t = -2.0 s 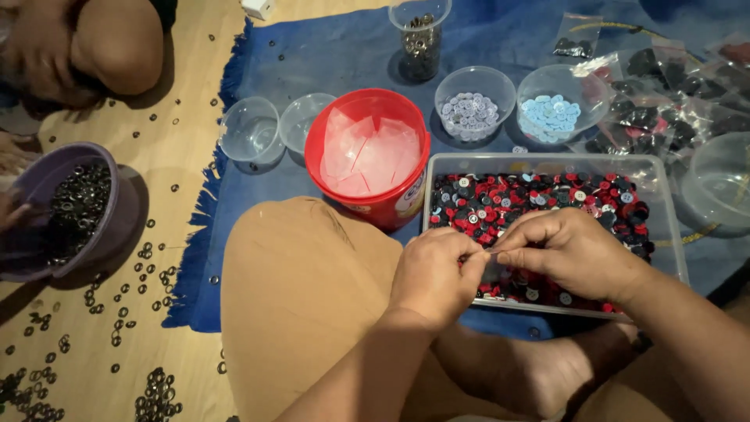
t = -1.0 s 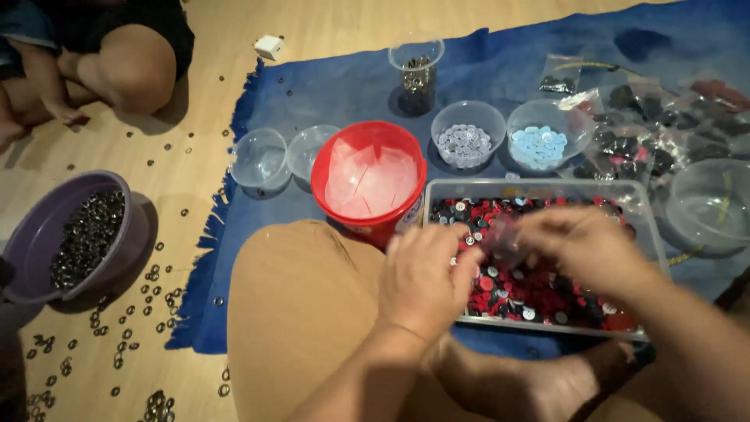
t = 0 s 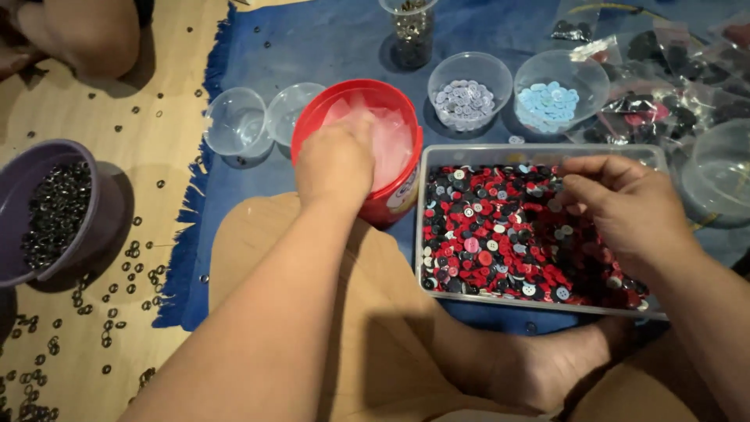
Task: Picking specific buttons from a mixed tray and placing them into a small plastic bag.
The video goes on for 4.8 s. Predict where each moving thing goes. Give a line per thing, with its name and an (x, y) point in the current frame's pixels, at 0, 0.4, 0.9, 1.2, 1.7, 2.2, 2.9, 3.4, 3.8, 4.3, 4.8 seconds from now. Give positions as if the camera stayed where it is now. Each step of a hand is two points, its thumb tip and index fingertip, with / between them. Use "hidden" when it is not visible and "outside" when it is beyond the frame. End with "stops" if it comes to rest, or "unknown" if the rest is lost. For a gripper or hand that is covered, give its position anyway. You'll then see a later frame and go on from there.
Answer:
small clear plastic bag: hidden (336, 129) (460, 237) (452, 305) (468, 266) (455, 256) (476, 246) (484, 264) (470, 253) (475, 259) (470, 282)
empty clear plastic bag: hidden (289, 102) (443, 170) (430, 135) (375, 148) stops
left hand: (359, 121)/(365, 133) (298, 106)/(317, 95) (463, 220)/(451, 187) (460, 291)/(461, 290) (459, 265)/(446, 237) (452, 229)/(442, 240) (443, 231)/(444, 229) (484, 283)/(485, 279) (475, 269)/(462, 268) (467, 276)/(475, 242) (478, 302)/(471, 286)
right hand: (571, 183)/(563, 171) (556, 191)/(545, 178) (485, 222)/(481, 227) (451, 181)/(450, 187) (407, 164)/(416, 162) (480, 288)/(471, 255) (505, 246)/(505, 241) (505, 270)/(495, 271) (497, 277)/(500, 275) (493, 281)/(495, 278) (491, 302)/(482, 301)

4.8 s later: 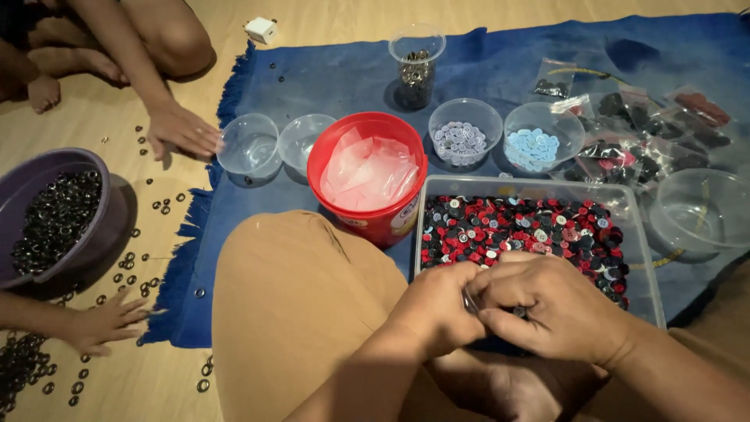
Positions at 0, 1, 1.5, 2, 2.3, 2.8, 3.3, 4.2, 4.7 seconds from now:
small clear plastic bag: (471, 300) (448, 267) (449, 275) (452, 281) (474, 262) (479, 253) (501, 252) (495, 273) (497, 271)
left hand: (477, 321)/(470, 305) (463, 279)/(455, 274) (464, 287)/(457, 278) (467, 289)/(457, 279) (490, 275)/(481, 262) (498, 265)/(489, 256) (515, 263)/(506, 257) (508, 295)/(497, 281) (509, 283)/(498, 280)
right hand: (493, 318)/(483, 317) (525, 292)/(501, 257) (586, 256)/(577, 249) (545, 242)/(547, 236) (529, 244)/(527, 241) (538, 242)/(533, 236) (557, 256)/(554, 254) (504, 277)/(501, 268) (602, 259)/(607, 265)

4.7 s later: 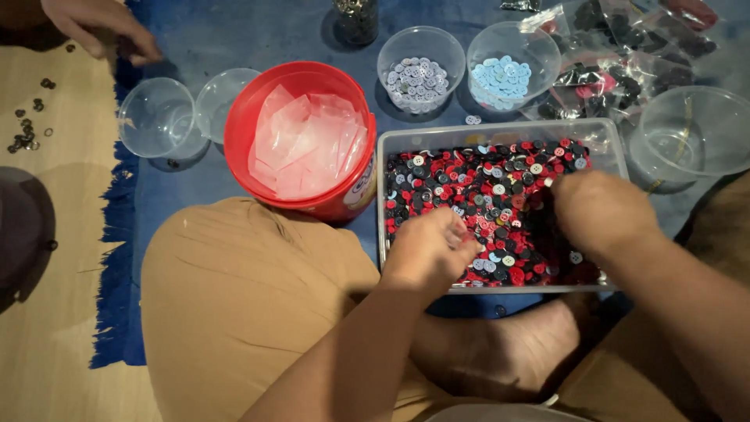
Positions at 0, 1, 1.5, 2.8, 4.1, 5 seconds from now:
small clear plastic bag: (458, 236) (464, 239) (450, 240) (456, 242) (442, 247) (443, 239)
left hand: (472, 248)/(460, 246) (475, 257)/(463, 250) (464, 256)/(453, 249) (469, 261)/(456, 252) (453, 263)/(447, 253) (453, 256)/(443, 247)
right hand: (572, 206)/(577, 212) (510, 212)/(508, 193) (505, 217)/(490, 204) (468, 238)/(461, 225) (483, 236)/(482, 229) (493, 208)/(487, 209)

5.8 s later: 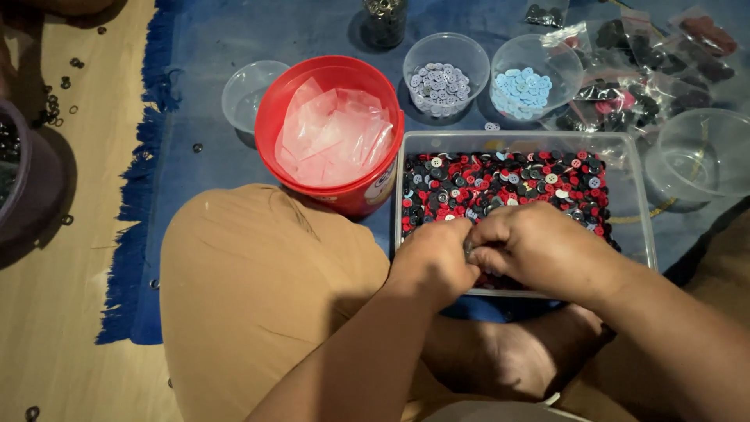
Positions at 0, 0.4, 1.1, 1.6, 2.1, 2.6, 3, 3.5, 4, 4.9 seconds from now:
small clear plastic bag: (470, 246) (465, 244) (456, 233) (463, 238) (463, 240) (461, 241) (461, 241) (463, 241) (466, 240) (455, 243)
left hand: (472, 266)/(465, 252) (471, 263)/(461, 250) (466, 244)/(460, 240) (469, 249)/(459, 243) (470, 254)/(460, 243) (479, 255)/(462, 245) (471, 256)/(461, 247) stops
right hand: (477, 259)/(480, 262) (475, 254)/(476, 251) (499, 252)/(490, 238) (551, 220)/(548, 225) (575, 208)/(557, 202) (483, 240)/(471, 239) (520, 227)/(508, 205) (562, 196)/(547, 192) (564, 207)/(543, 192) (467, 246)/(453, 241)

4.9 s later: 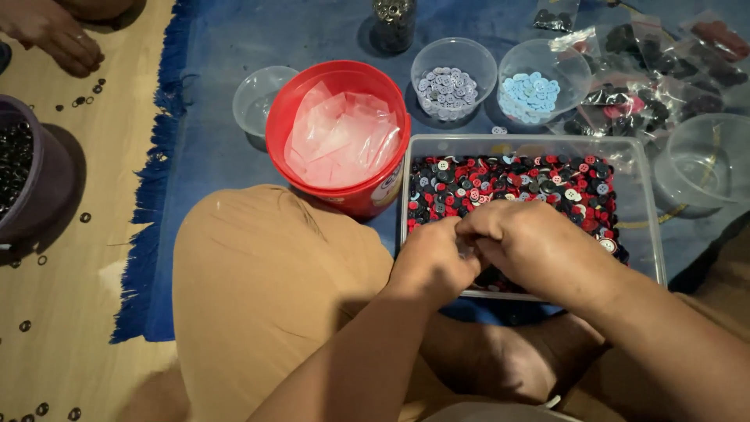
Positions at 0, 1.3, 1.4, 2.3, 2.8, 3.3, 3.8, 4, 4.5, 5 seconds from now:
right hand: (477, 248)/(464, 243) (526, 211)/(521, 212) (534, 199)/(528, 202) (542, 205)/(534, 196) (476, 251)/(465, 249) (478, 228)/(472, 186) (524, 221)/(510, 212) (530, 223)/(521, 220) (569, 203)/(556, 197) (527, 211)/(526, 199)

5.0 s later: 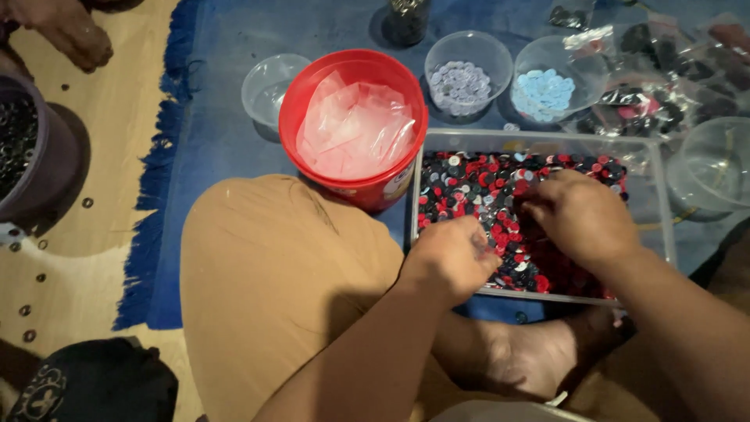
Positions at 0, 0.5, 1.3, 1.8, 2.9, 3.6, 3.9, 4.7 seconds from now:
left hand: (489, 261)/(476, 250) (488, 263)/(474, 252) (488, 263)/(473, 248) (489, 263)/(476, 249) (489, 264)/(476, 254) (495, 271)/(486, 249) (496, 266)/(487, 250) (497, 274)/(489, 258)
right hand: (535, 211)/(534, 198) (567, 203)/(566, 199) (507, 235)/(504, 237) (526, 217)/(518, 215) (563, 191)/(543, 193) (499, 245)/(484, 242) (520, 224)/(495, 222) (547, 215)/(543, 218)

